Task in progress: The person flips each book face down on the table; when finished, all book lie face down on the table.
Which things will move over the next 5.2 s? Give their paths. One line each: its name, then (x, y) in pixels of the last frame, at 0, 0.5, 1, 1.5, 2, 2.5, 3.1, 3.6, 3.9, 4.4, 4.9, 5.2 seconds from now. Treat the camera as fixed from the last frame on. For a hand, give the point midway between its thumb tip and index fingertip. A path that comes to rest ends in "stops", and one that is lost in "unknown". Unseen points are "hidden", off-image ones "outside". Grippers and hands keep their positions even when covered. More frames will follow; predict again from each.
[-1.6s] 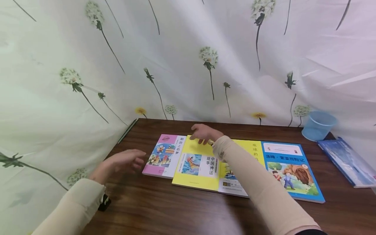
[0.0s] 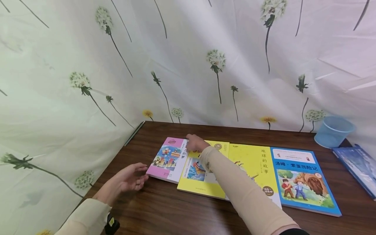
left hand: (140, 168) (149, 164) (147, 160) (149, 159) (153, 158) (157, 159) (163, 156) (153, 162) (150, 163) (142, 160) (139, 161) (139, 162)
right hand: (178, 143) (178, 143) (169, 140) (160, 132) (158, 127) (160, 129) (163, 125) (167, 123) (168, 123) (170, 127) (172, 133) (172, 135)

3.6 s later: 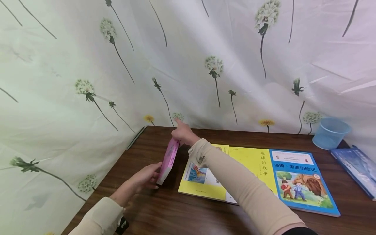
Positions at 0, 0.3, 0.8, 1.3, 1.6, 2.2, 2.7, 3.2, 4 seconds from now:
left hand: (154, 165) (151, 166) (144, 162) (141, 164) (141, 165) stops
right hand: (168, 126) (168, 126) (171, 131) (172, 136) (173, 138) (174, 138) (176, 138) stops

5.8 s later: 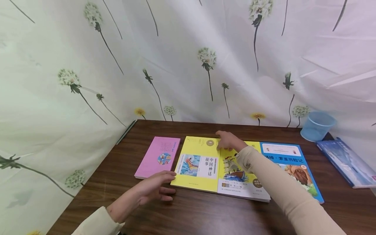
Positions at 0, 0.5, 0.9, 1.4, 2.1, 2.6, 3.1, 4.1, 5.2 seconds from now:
left hand: (167, 176) (164, 176) (163, 176) (160, 172) (171, 165) (170, 162) (167, 160) (173, 155) (184, 155)
right hand: (209, 141) (208, 141) (208, 141) (208, 141) (208, 140) (207, 140) (206, 139) (185, 120) (189, 115)

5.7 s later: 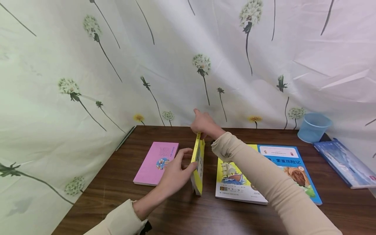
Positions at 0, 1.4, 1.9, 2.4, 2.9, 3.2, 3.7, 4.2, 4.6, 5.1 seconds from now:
yellow Chinese mythology book with small blue picture: (199, 163) (195, 153) (193, 154) (192, 154) (193, 157) (193, 159) (193, 164) stops
left hand: (188, 156) (180, 168) (171, 167) (167, 165) (165, 165) stops
right hand: (187, 118) (193, 117) (197, 118) (199, 123) (200, 127) (200, 129) (200, 135) (200, 137) stops

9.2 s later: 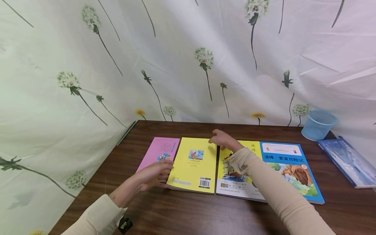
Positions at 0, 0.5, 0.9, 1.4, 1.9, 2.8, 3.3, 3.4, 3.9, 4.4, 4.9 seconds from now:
left hand: (166, 164) (160, 164) (162, 172) (164, 183) (164, 181) (162, 180) stops

